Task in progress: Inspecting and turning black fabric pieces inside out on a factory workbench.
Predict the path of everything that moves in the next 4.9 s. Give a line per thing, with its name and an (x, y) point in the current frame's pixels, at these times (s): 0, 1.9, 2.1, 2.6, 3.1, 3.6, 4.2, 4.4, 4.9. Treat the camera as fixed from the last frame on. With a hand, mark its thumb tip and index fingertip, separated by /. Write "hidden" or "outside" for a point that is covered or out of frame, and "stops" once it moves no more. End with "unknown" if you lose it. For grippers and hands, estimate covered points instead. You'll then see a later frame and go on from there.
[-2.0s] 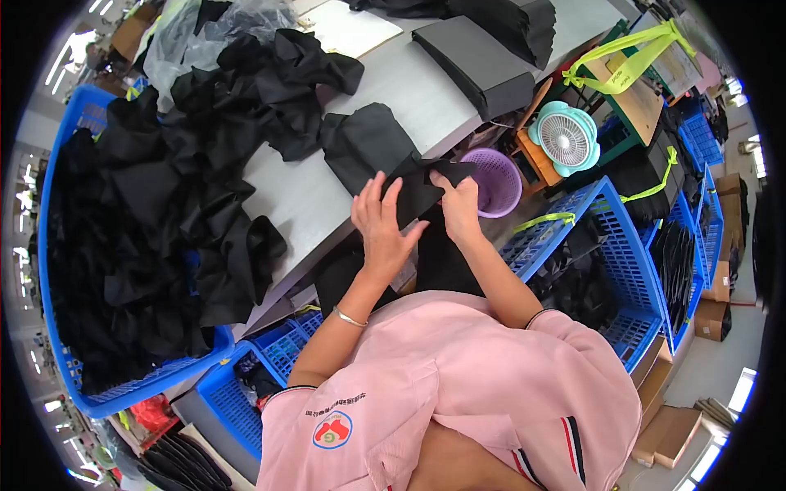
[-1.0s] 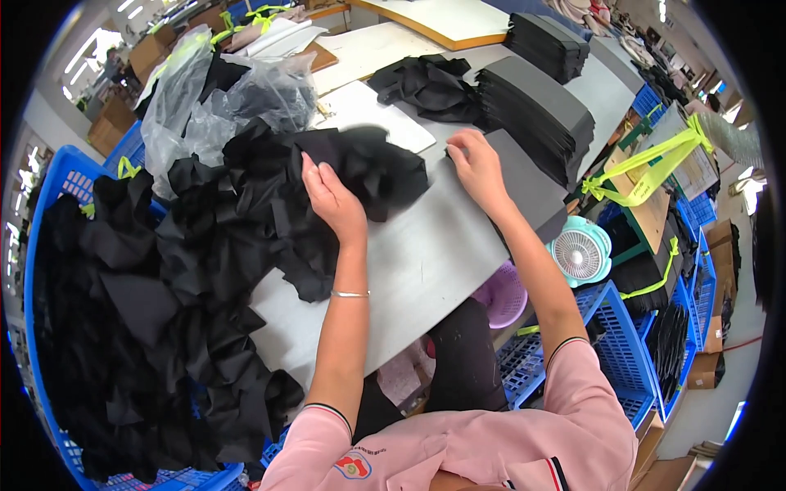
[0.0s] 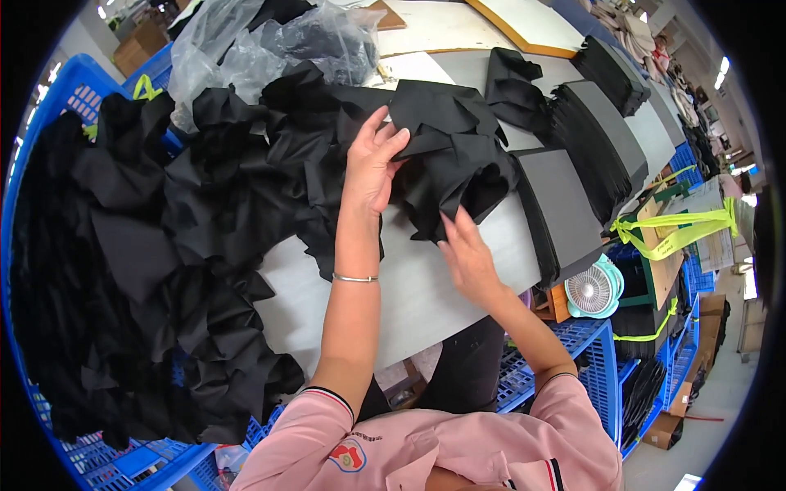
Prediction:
black fabric sleeve piece: (454, 203) (511, 289) (511, 289) (511, 289) (511, 289) (502, 240) (517, 230) (507, 225) (488, 229)
black fabric piece with flap and loop: (436, 123) (465, 188) (467, 191) (458, 186) (411, 174) (372, 186) (411, 197) (407, 191) (383, 176)
left hand: (405, 130)/(388, 111) (413, 144)/(418, 120) (426, 148)/(419, 123) (397, 116)/(398, 116) (322, 109)/(333, 106) (293, 115)/(313, 104) (337, 108)/(351, 106) (335, 109)/(348, 108) (296, 112)/(312, 105)
right hand: (443, 245)/(441, 217) (477, 309)/(478, 297) (532, 250)/(542, 238) (510, 156)/(495, 156) (505, 255)/(538, 236) (501, 226)/(528, 198) (528, 219)/(542, 192) (518, 223)/(528, 195) (524, 271)/(535, 240)

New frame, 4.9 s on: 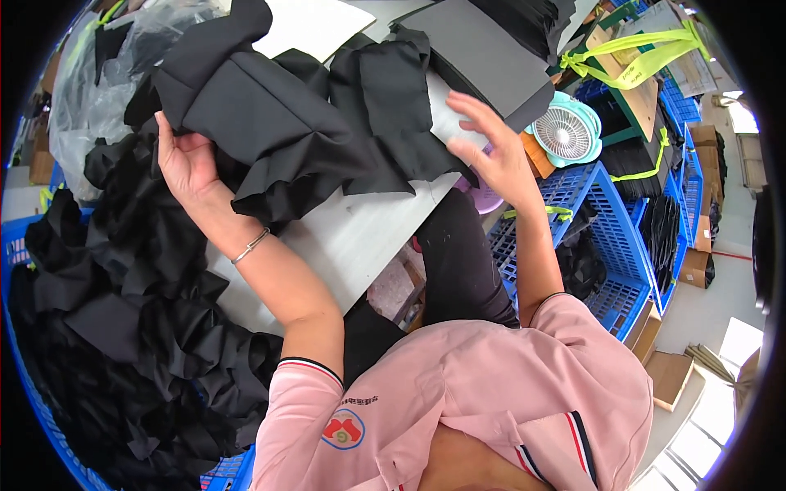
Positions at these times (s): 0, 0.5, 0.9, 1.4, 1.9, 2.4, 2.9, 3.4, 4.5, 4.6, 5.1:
black fabric sleeve piece: (393, 110) (389, 119) (397, 141) (393, 153) (386, 167) (381, 193) (412, 226) (401, 241) outside outside outside
black fabric piece with flap and loop: (264, 117) (258, 119) (251, 111) outside (369, 2) (369, 2) (369, 2) (369, 2) (369, 2) (361, 15) outside
left hand: (157, 118)/(169, 101) (152, 119)/(162, 104) (136, 107)/(149, 87) outside (345, 93)/(330, 86) (298, 137)/(302, 123) (330, 253)/(321, 218) (369, 297)/(339, 267) (298, 298)/(290, 289) (299, 297)/(292, 288) (300, 304)/(295, 295)
right hand: (457, 138)/(457, 99) (449, 159)/(442, 132) (459, 176)/(445, 141) (459, 191)/(442, 168) (458, 195)/(441, 184) (463, 229)/(454, 223) (445, 249)/(439, 243) (442, 271)/(434, 266) (371, 24)/outside (387, 13)/outside outside

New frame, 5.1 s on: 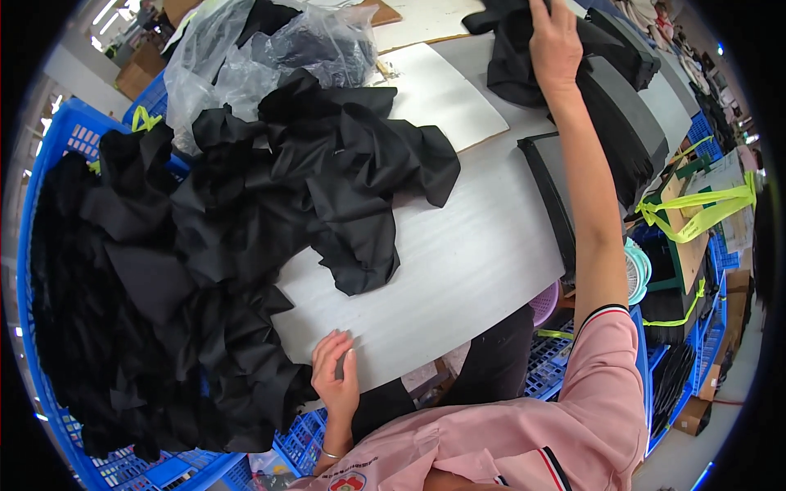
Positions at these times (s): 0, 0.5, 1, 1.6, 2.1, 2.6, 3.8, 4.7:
black fabric sleeve piece: (534, 31) (513, 64) (531, 108) stops
black fabric piece with flap and loop: (510, 43) (487, 84) (495, 125) hidden hidden hidden hidden hidden
black fabric pouch with strap loop: (424, 160) (424, 160) (420, 207) (485, 303) (483, 312) (486, 399) (447, 404) (441, 447)
left hand: (351, 352)/(351, 343) (353, 350)/(352, 341) (363, 346)/(355, 333) (443, 323)/(446, 307) (476, 365)/(477, 359) (499, 459)/(498, 456) (430, 405)/(429, 404) (447, 420)/(473, 379)
right hand: (546, 21)/outside (487, 88)/(493, 73) (430, 228)/(429, 221) (482, 324)/(478, 321) (459, 337)/(460, 323) (454, 354)/(452, 330) (449, 375)/(453, 361) (382, 432)/(377, 427)

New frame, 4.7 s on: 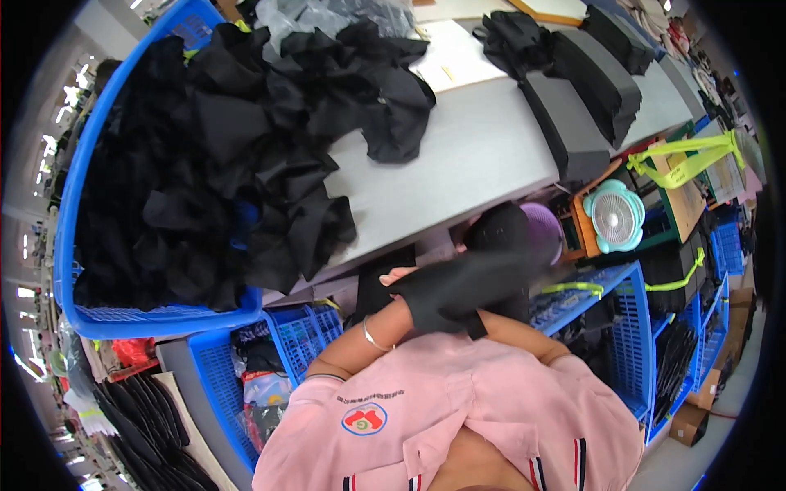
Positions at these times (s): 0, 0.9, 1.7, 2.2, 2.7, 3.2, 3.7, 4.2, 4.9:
black fabric pouch with strap loop: (461, 291) (397, 291) (419, 270) (412, 249) (427, 206) (466, 135) (482, 139) (474, 154) (472, 142)
left hand: (467, 227)/(485, 210) (369, 239)/(374, 214) (389, 242)/(393, 222) (390, 245)/(402, 227) (394, 218)/(405, 209) (426, 153)/(415, 141) (444, 136)/(454, 145) (451, 152)/(456, 146) (459, 176)/(442, 155)
right hand: (402, 282)/(396, 285) (438, 244)/(439, 237) (491, 194)/(475, 195) (461, 225)/(480, 190) (508, 184)/(506, 179) (507, 167)/(503, 164) (495, 173)/(492, 165) (519, 166)/(497, 161) (491, 173)/(509, 157)

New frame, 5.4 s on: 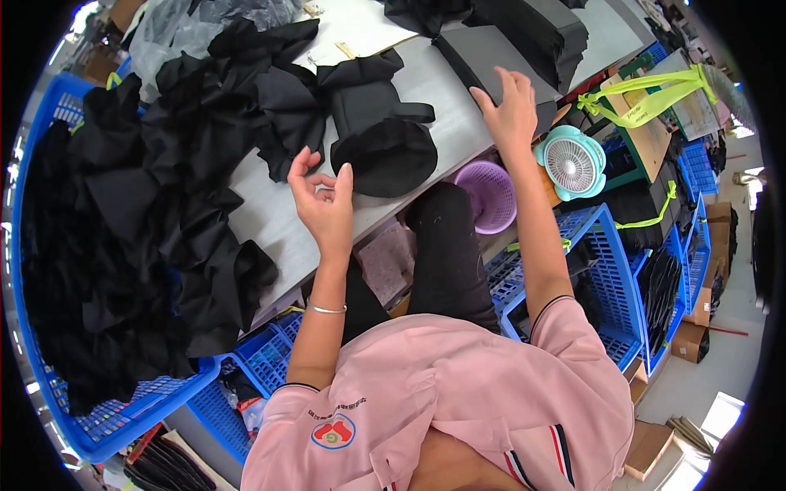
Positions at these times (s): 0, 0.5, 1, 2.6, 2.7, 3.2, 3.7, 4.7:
black fabric pouch with strap loop: (375, 125) (375, 125) (375, 125) (373, 117) (379, 115) (406, 138) (411, 179) (421, 201)
dark gray stiffener sheet: (497, 64) (503, 79) (464, 235) (420, 204) (421, 200) (451, 206) hidden hidden
left hand: (349, 169)/(315, 150) (420, 210)/(439, 199) (455, 244)/(488, 235) (357, 169)/(355, 153) (359, 171)/(364, 145) (436, 233)/(448, 225) (420, 286)/(444, 266) (415, 268)/(421, 234)
right hand: (468, 96)/(488, 79) (511, 135)/(512, 134) (474, 291)/(474, 283) (457, 253)/(459, 227) (453, 250)/(453, 222) (422, 217)/(422, 210) (431, 196)/(421, 186) (444, 196)/(428, 191)

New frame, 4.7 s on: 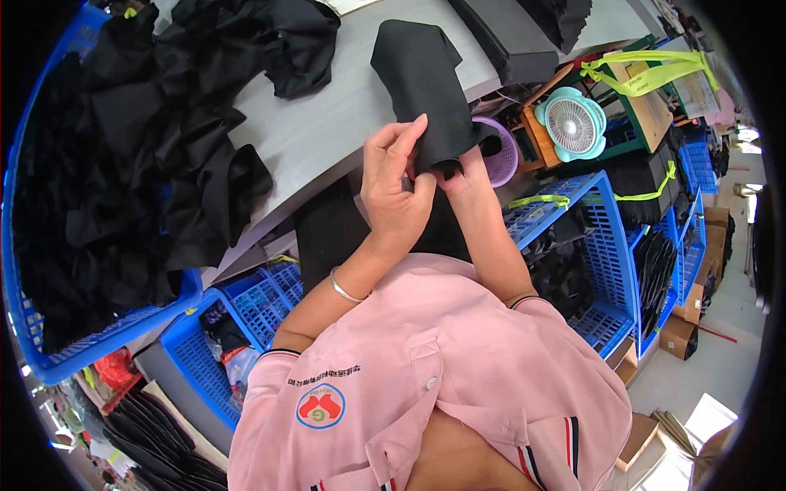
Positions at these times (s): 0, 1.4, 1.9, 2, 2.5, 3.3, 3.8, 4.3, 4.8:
black fabric pouch with strap loop: (426, 96) (392, 65) (385, 71) (382, 68) (371, 62) (372, 112) (487, 177) hidden hidden
crumpled black fabric piece: (298, 55) (298, 55) (298, 55) (298, 55) (298, 55) (298, 55) (298, 55) (298, 55) (335, 71)
left hand: (417, 170)/(425, 121) (398, 147)/(399, 150) (361, 135)/(357, 136) (361, 137)/(356, 143) (425, 105)/(430, 106) (376, 72)/(362, 43) (431, 106)/(418, 75) (321, 88)/(307, 78) (319, 113)/(321, 103)
right hand: (447, 107)/(431, 104) (383, 126)/(379, 114) (378, 128)/(378, 123) (373, 119)/(375, 114) (359, 130)/(357, 102) (404, 170)/(418, 140) (500, 219)/(500, 211) (597, 277)/(592, 280) (429, 118)/(436, 94)

